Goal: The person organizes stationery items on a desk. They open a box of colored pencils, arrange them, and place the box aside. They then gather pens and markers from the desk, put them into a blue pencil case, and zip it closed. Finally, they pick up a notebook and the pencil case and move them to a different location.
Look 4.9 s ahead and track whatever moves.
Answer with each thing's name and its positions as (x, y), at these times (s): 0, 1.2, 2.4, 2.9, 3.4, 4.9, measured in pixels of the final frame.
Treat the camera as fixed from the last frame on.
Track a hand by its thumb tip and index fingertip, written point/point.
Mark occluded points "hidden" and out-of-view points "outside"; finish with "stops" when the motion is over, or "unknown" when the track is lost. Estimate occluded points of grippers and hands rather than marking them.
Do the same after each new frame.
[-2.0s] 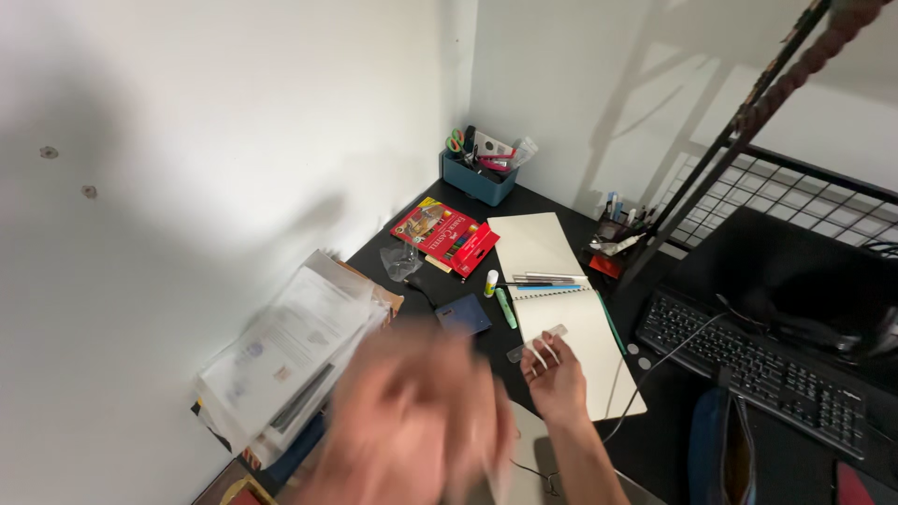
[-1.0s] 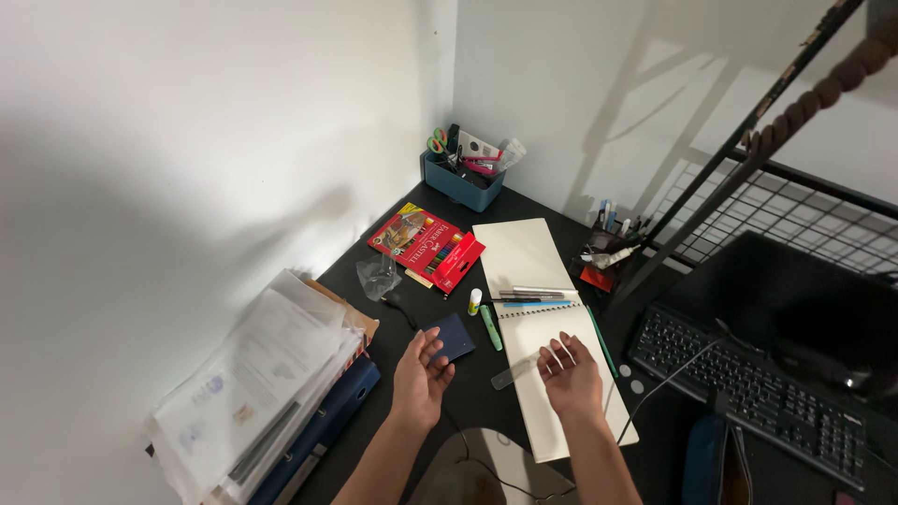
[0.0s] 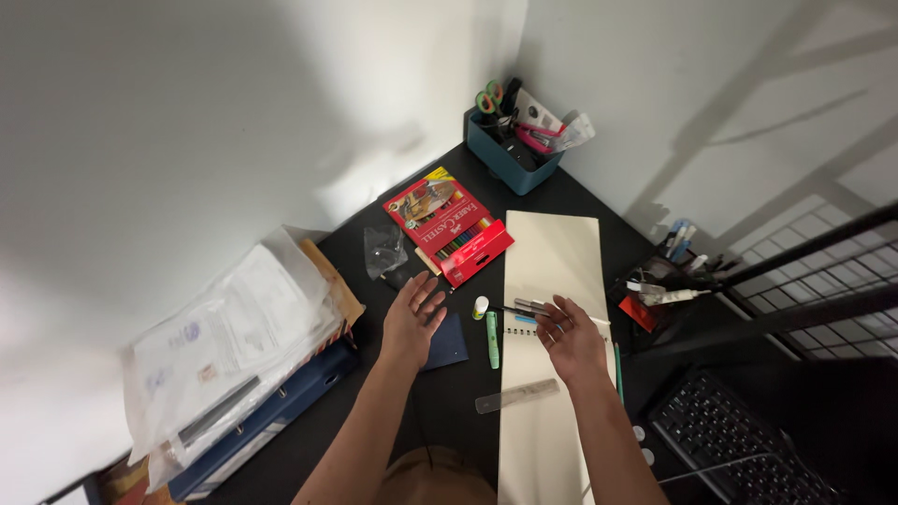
crumpled clear plastic wrapper: (384, 250) (384, 250) (372, 224) (383, 254) hidden (398, 345)
left hand: (412, 282)/(426, 275) (396, 277)/(407, 273) (380, 239)/(371, 232) (385, 241)/(380, 240) (386, 272)/(385, 294) (450, 248)/(414, 213)
right hand: (569, 304)/(556, 300) (514, 277)/(509, 272) (430, 286)/(424, 251) (392, 258)/(391, 245) (441, 228)/(450, 227) (484, 213)/(507, 218)

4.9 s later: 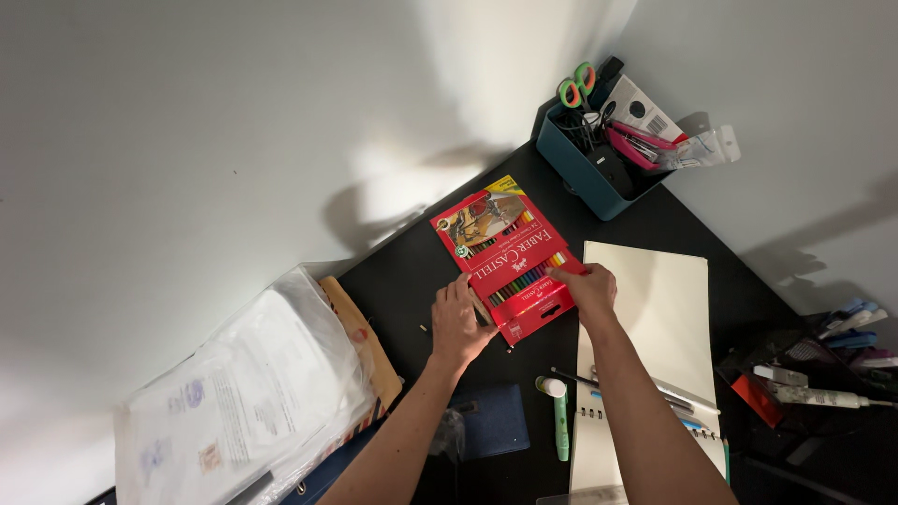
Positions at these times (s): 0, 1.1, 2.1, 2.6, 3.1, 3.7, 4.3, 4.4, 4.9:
red Faber-Castell colored pencil box: (509, 258) (505, 264) (458, 326) (460, 333) (456, 331) (425, 316) stops
light green highlighter: (561, 428) (561, 428) (561, 428) (561, 428) (561, 428) (561, 428) (601, 389) (629, 370) (621, 350)
left hand: (510, 323)/(467, 274) (452, 298)/(449, 290) (425, 336)/(437, 329) (418, 344)/(444, 342) (410, 338)/(431, 330) (398, 345)/(406, 335) stops
right hand: (551, 270)/(577, 273) (571, 284)/(574, 272) (457, 433)/(466, 386) (453, 444)/(459, 389) (470, 456)/(475, 423) (555, 409)/(599, 396) (581, 402)/(609, 385) (612, 386)/(633, 372) (611, 380)/(627, 336)

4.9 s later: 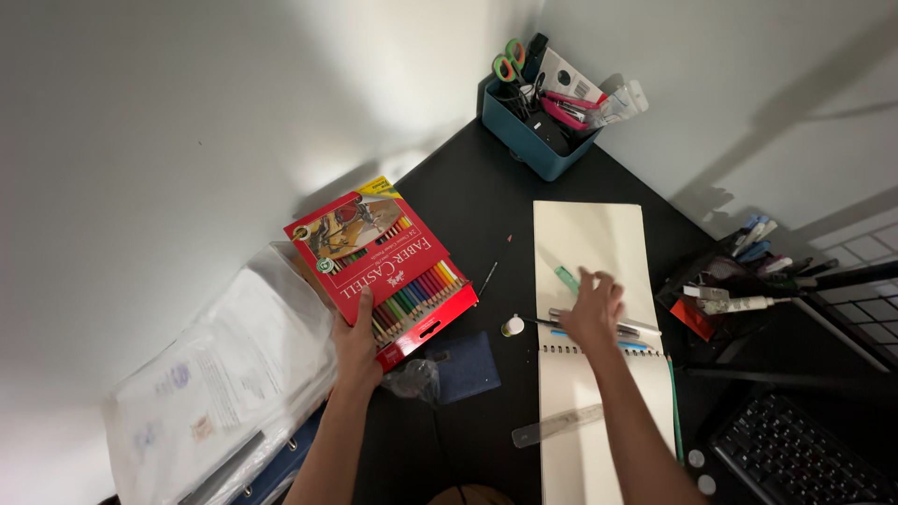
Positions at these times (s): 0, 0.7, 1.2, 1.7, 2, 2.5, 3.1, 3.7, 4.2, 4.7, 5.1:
red Faber-Castell colored pencil box: (380, 268) (410, 268) (417, 276) (433, 284) (434, 293) (436, 305) (449, 305) (449, 306) (443, 309) (439, 306) (448, 311)
glue stick with white cap: (512, 325) (526, 269) stops
green colored pencil: (675, 410) (675, 410) (675, 410) (675, 410) (675, 410) (675, 410) (666, 373) (679, 367) (598, 340) (500, 373) (496, 385)
left hand: (363, 291)/(367, 286) (387, 292)/(393, 286) (427, 311)/(410, 297) (431, 322)/(420, 308) (435, 330)/(422, 314) (437, 339)/(423, 324) (448, 350)/(440, 334) (445, 348)/(438, 332) (442, 352)/(435, 337) (444, 348)/(436, 333) (466, 369)/(459, 340)
right hand: (566, 312)/(577, 272) (513, 273)/(521, 262) (528, 287)/(558, 256) (471, 364)/(468, 348) (482, 368)/(473, 342) (580, 371)/(581, 356) (669, 382)/(672, 383) (675, 377)/(684, 373) (609, 341)/(618, 338) (510, 386)/(517, 377) (501, 402)/(509, 388)

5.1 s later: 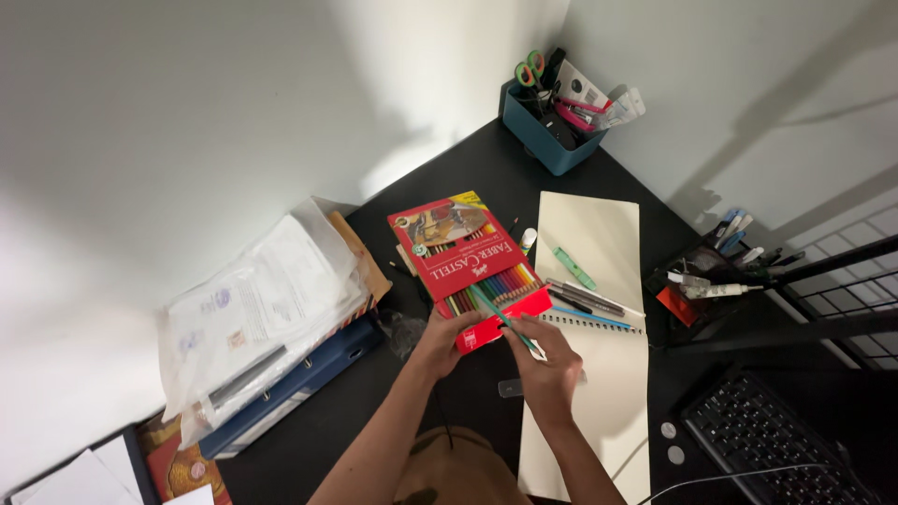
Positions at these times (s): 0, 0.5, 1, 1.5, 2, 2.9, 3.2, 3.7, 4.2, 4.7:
red Faber-Castell colored pencil box: (466, 264) (463, 278) (458, 286) (465, 291) (472, 295) (470, 286) (467, 281) stops
green colored pencil: (505, 320) (496, 324) (472, 316) (468, 328) (468, 328) hidden hidden hidden hidden hidden
light blue colored pencil: (593, 317) (593, 317) (593, 317) (593, 317) (593, 317) (593, 317) (593, 317) (591, 310) (587, 312) (492, 321)
left hand: (479, 314)/(474, 292) (479, 329)/(471, 300) (471, 348)/(470, 316) (464, 350)/(465, 324) (477, 344)/(435, 309) (483, 329)/(425, 304) (479, 324)/(425, 301) (480, 329)/(446, 301) (481, 331)/(445, 300) (480, 334)/(439, 300)
right hand: (509, 332)/(517, 321) (495, 332)/(501, 323) (471, 325)/(480, 324) (514, 329)/(548, 327) (509, 339)/(522, 326) (527, 335)/(530, 350) (591, 337)/(597, 325) (614, 329)/(618, 312) (610, 327)/(611, 316) (511, 344)/(515, 338)

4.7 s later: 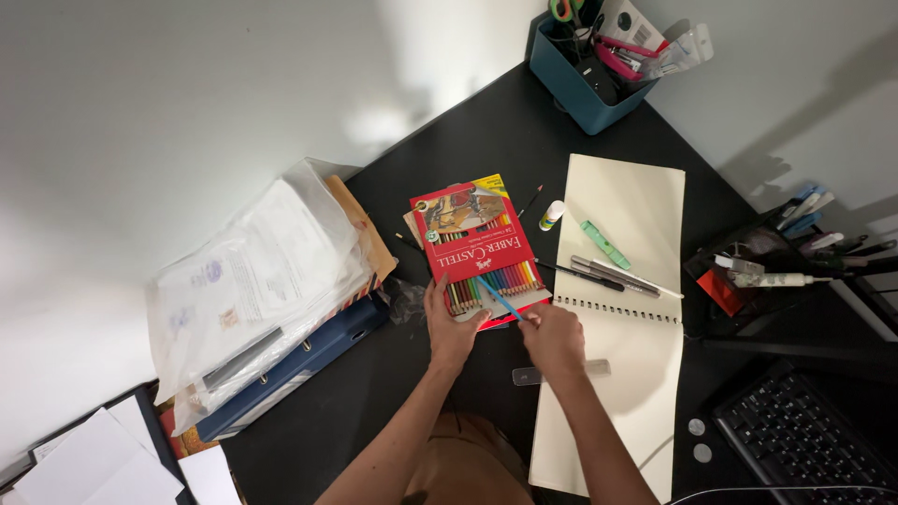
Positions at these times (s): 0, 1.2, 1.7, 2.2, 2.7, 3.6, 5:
light blue colored pencil: (502, 300) (486, 297) (482, 291) (477, 289) (481, 292) hidden (485, 292)
left hand: (489, 312)/(445, 274) (489, 324)/(444, 273) (492, 323)/(445, 272) (490, 322)/(444, 271) (491, 324)/(444, 272) (488, 325)/(441, 272) (482, 317)/(478, 285)
right hand: (521, 324)/(526, 318) (493, 313)/(501, 303) (483, 311)/(493, 307) (482, 294)/(488, 293) (492, 306)/(493, 303) (481, 319)/(482, 283) (494, 308)/(501, 307)

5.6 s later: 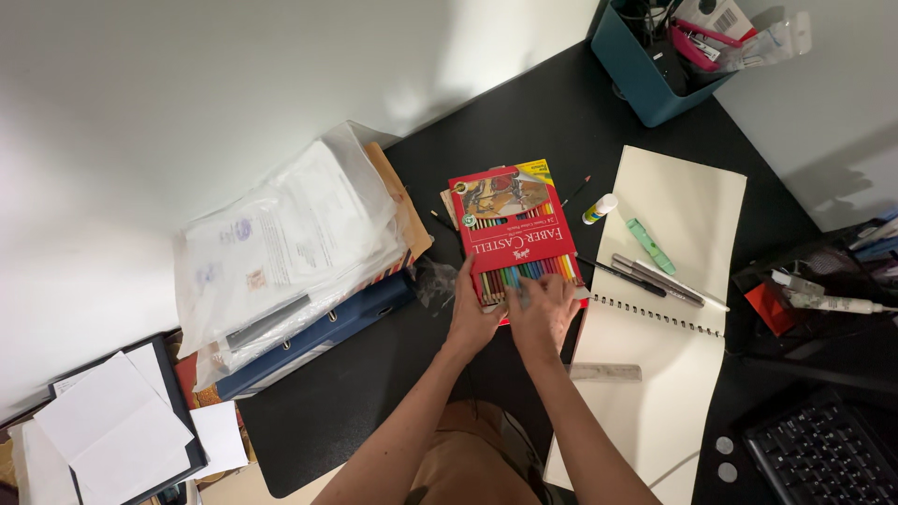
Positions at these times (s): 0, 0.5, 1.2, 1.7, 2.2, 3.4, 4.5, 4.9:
crumpled clear plastic wrapper: (435, 282) (435, 282) (436, 282) (445, 307) hidden (442, 249) stops
pink and purple colored pencils: hidden hidden hidden hidden hidden (412, 241) (495, 259) (516, 285)
stack of papers in plastic sleeves: (295, 248) (295, 248) (288, 247) (288, 247) (278, 246) (276, 240) (278, 252) (278, 252)
left hand: (509, 306)/(471, 255) (489, 293)/(486, 265) (393, 240)/(393, 213) (415, 267)/(398, 221) (395, 250)/(392, 217) (380, 243)/(384, 208) (451, 263)/(436, 216) (511, 256)/(522, 259)
right hand: (511, 290)/(521, 282) (500, 285)/(510, 274) (460, 292)/(463, 275) (435, 348)/(436, 330) (419, 293)/(424, 278) (425, 257)/(429, 247) (502, 261)/(480, 270) (519, 284)/(499, 297)

